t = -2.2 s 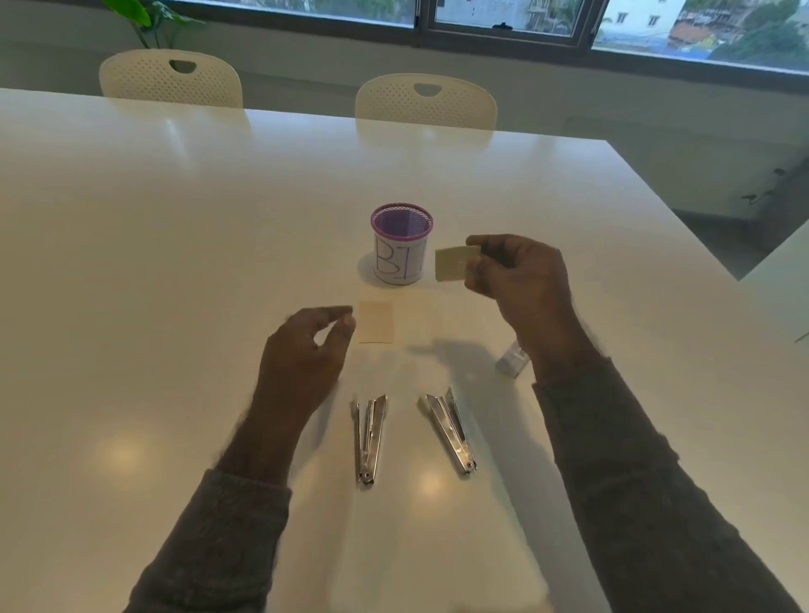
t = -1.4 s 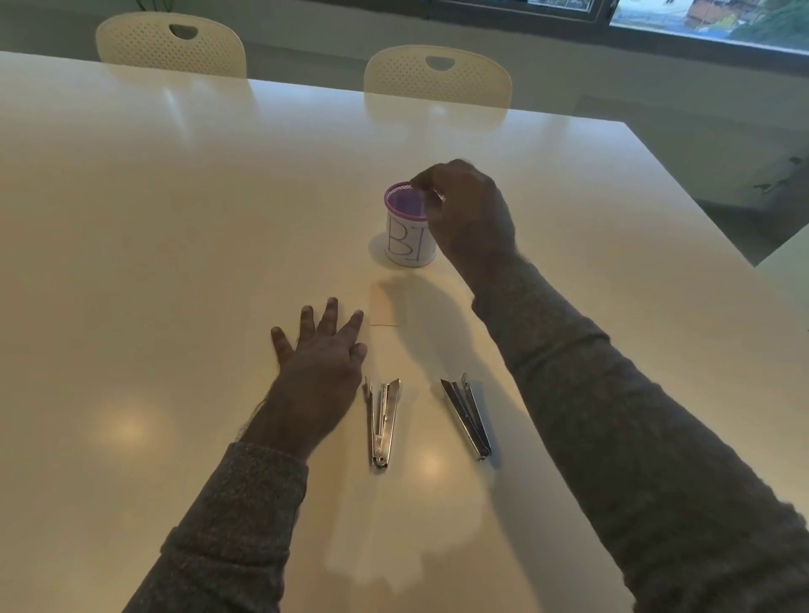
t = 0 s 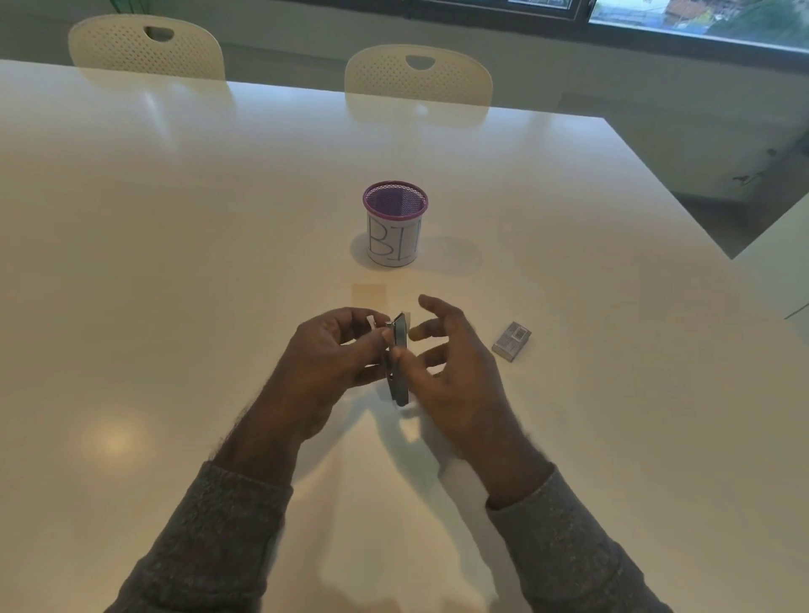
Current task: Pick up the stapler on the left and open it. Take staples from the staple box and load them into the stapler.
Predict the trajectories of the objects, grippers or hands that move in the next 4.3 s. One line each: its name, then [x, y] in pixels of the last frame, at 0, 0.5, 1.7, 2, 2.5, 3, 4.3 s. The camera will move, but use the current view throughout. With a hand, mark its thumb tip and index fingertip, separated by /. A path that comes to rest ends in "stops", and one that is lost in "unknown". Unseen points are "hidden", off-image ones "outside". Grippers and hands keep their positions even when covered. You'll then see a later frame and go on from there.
silver metal stapler: [398, 360] [409, 377] [351, 323] [377, 378] [385, 400] [381, 386] [362, 432]
small staple box: [511, 341] [511, 341] [511, 341] [511, 341] [511, 341] [511, 341] [429, 318]
left hand: [391, 330]/[393, 326] [403, 355]/[406, 354] [318, 296]/[340, 285] [365, 326]/[390, 315] [382, 347]/[403, 339] [375, 333]/[396, 323] [381, 315]/[378, 295]
right hand: [395, 346]/[414, 302] [405, 350]/[404, 338] [392, 349]/[400, 325] [411, 336]/[404, 300] [394, 354]/[397, 336] [413, 337]/[409, 329] [432, 349]/[451, 288]

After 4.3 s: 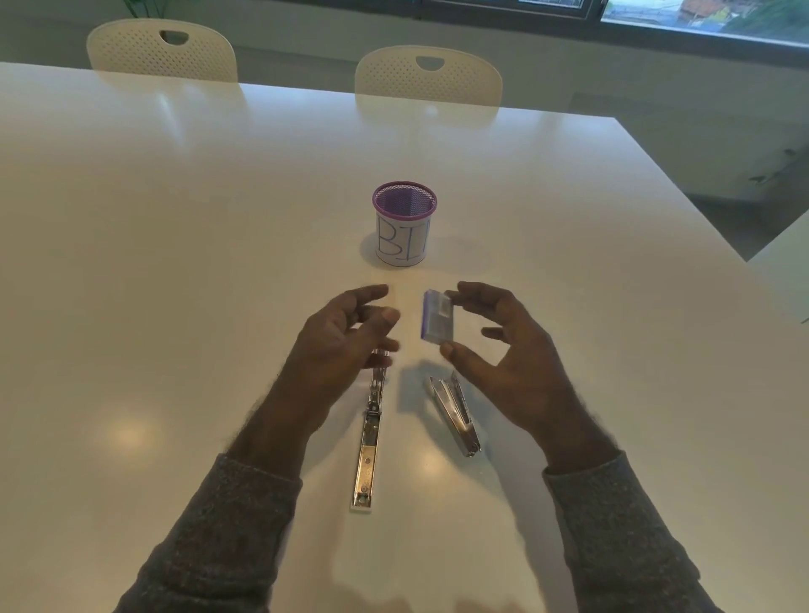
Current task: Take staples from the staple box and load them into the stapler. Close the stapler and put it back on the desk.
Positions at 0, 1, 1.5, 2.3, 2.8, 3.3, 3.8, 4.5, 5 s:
small staple box: [437, 317] [396, 317] [405, 325] [396, 320] [398, 320] [392, 316] [395, 319] [485, 314] [511, 340]
strip of staples: hidden hidden hidden [420, 339] [465, 309] hidden hidden hidden hidden
left hand: [390, 313]/[387, 294] [378, 311]/[385, 293] [390, 328]/[396, 306] [381, 318]/[391, 299] [376, 313]/[392, 299] [369, 307]/[388, 296] [381, 315]/[392, 295] [374, 321]/[373, 308] [390, 367]/[369, 347]
right hand: [440, 347]/[459, 287] [434, 328]/[432, 331] [427, 339]/[433, 337] [437, 335]/[422, 318] [477, 303]/[463, 291] [453, 319]/[446, 321] [412, 343]/[414, 337] [480, 336]/[501, 300] [531, 333]/[517, 317]

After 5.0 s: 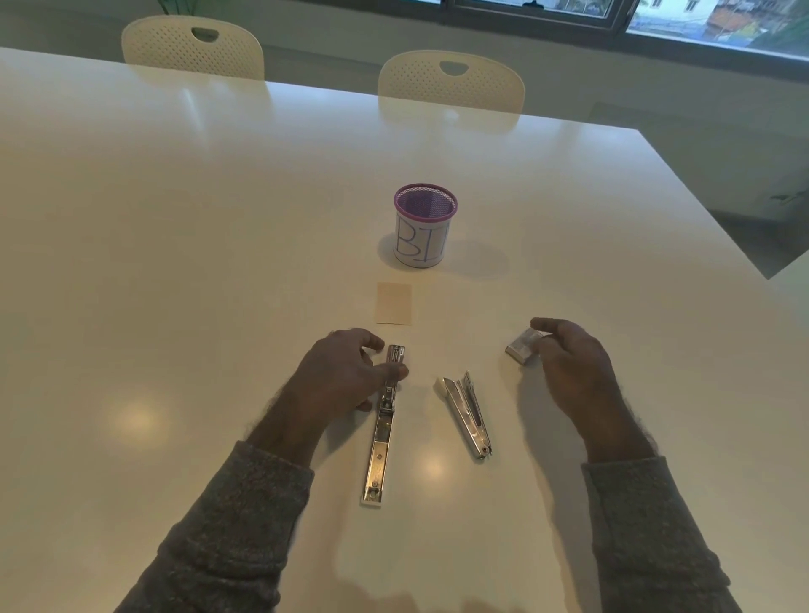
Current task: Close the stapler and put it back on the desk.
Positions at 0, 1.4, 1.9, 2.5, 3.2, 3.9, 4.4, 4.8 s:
silver metal stapler: [383, 423] [405, 411] [406, 418] [413, 430] [420, 434] [422, 395] [422, 396] [386, 329]
left hand: [404, 366]/[384, 345] [416, 378]/[426, 367] [418, 385]/[431, 374] [420, 391]/[440, 383] [426, 391]/[447, 385] [416, 351]/[431, 338] [417, 354]/[432, 339] [365, 305]/[370, 301]
right hand: [546, 340]/[532, 323] [419, 365]/[421, 355] [418, 378]/[418, 369] [430, 368]/[432, 361] [430, 369]/[438, 356] [422, 346]/[439, 333] [430, 341]/[434, 338] [403, 386]/[405, 351]

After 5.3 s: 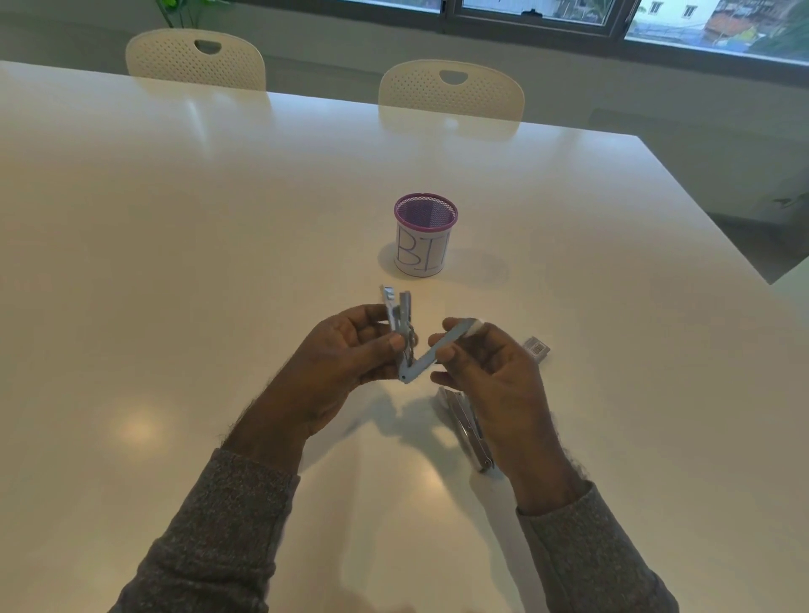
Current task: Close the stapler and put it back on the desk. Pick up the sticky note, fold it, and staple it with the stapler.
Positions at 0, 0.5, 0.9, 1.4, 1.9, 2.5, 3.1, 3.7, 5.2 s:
yellow sticky note: [396, 312] [396, 312] [396, 312] [396, 312] [396, 312] [396, 312] [396, 312] [404, 319] [437, 348]
silver metal stapler: [411, 348] [429, 351] [423, 366] [423, 371] [427, 372] [417, 403] [419, 423] stops
left hand: [404, 342]/[408, 320] [418, 350]/[419, 343] [418, 362]/[423, 345] [414, 362]/[422, 354] [412, 354]/[421, 356] [389, 337]/[391, 319] [398, 324]/[393, 285] [399, 324]/[398, 297] [419, 343]/[427, 324]
right hand: [438, 350]/[437, 333] [422, 366]/[424, 349] [406, 375]/[420, 362] [407, 377]/[421, 365] [410, 368]/[424, 364] [383, 402]/[403, 387] [395, 376]/[410, 366] [402, 376]/[406, 371] [447, 346]/[451, 335]

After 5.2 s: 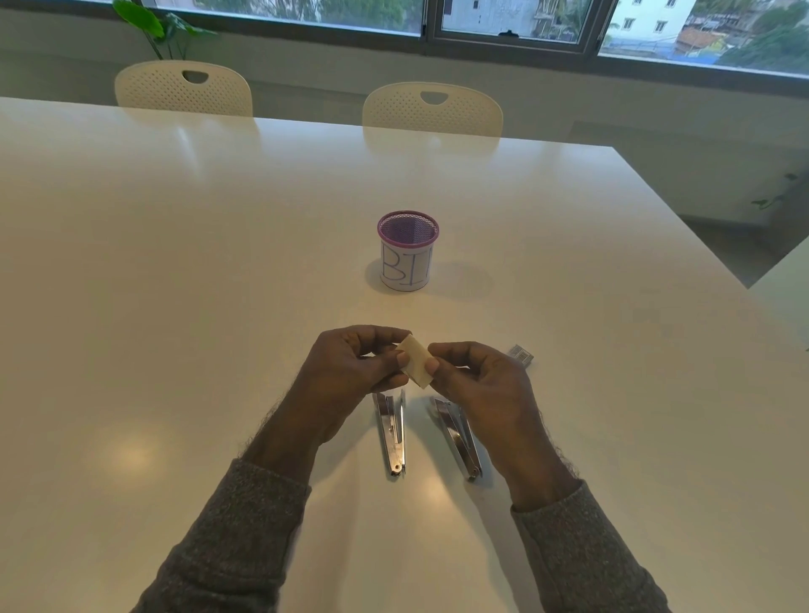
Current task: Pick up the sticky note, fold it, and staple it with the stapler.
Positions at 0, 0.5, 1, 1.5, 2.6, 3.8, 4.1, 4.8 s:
yellow sticky note: [417, 360] [419, 370] [418, 377] [338, 318] [394, 344] [346, 314] [394, 276] [500, 166]
silver metal stapler: [392, 434] [392, 434] [392, 434] [392, 434] [413, 377] [385, 419] [393, 418] [401, 445]
left hand: [403, 356]/[410, 337] [406, 362]/[415, 345] [412, 354]/[419, 352] [337, 311]/[333, 302] [382, 333]/[391, 316] [332, 300]/[339, 289] [374, 280]/[368, 270] [477, 230]/[475, 193]
right hand: [429, 358]/[432, 347] [429, 366]/[432, 351] [426, 362]/[429, 355] [356, 426]/[384, 374] [403, 369]/[405, 356] [362, 416]/[379, 386] [367, 408]/[387, 377] [505, 233]/[477, 196]

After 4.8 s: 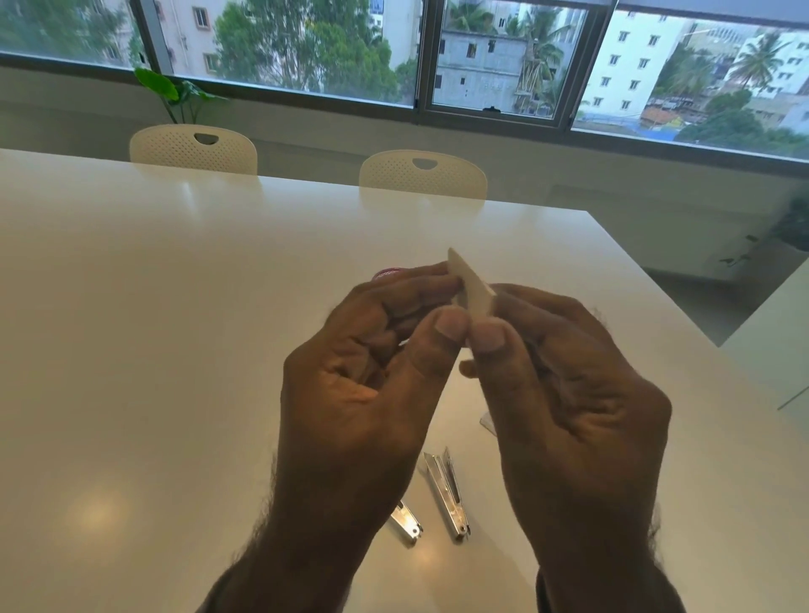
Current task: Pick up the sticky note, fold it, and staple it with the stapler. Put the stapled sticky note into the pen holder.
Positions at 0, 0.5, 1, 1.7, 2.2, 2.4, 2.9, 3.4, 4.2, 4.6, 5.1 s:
yellow sticky note: [471, 286] [446, 316] [454, 329] [388, 357] [414, 331] [416, 267] hidden hidden hidden hidden hidden
left hand: [459, 314]/[458, 278] [408, 311]/[446, 300] [417, 330]/[436, 304] [396, 357]/[425, 347] [349, 383]/[344, 359] [355, 410]/[345, 378] [359, 416]/[347, 377] stops
right hand: [481, 318]/[459, 286] [486, 320]/[478, 298] [490, 326]/[474, 314] [395, 369]/[393, 351] [426, 321]/[431, 310] [433, 261]/[425, 250] [400, 272]/[394, 267] [395, 415]/[382, 398] [390, 406]/[379, 403] [388, 407]/[385, 403] [388, 407]/[388, 404]

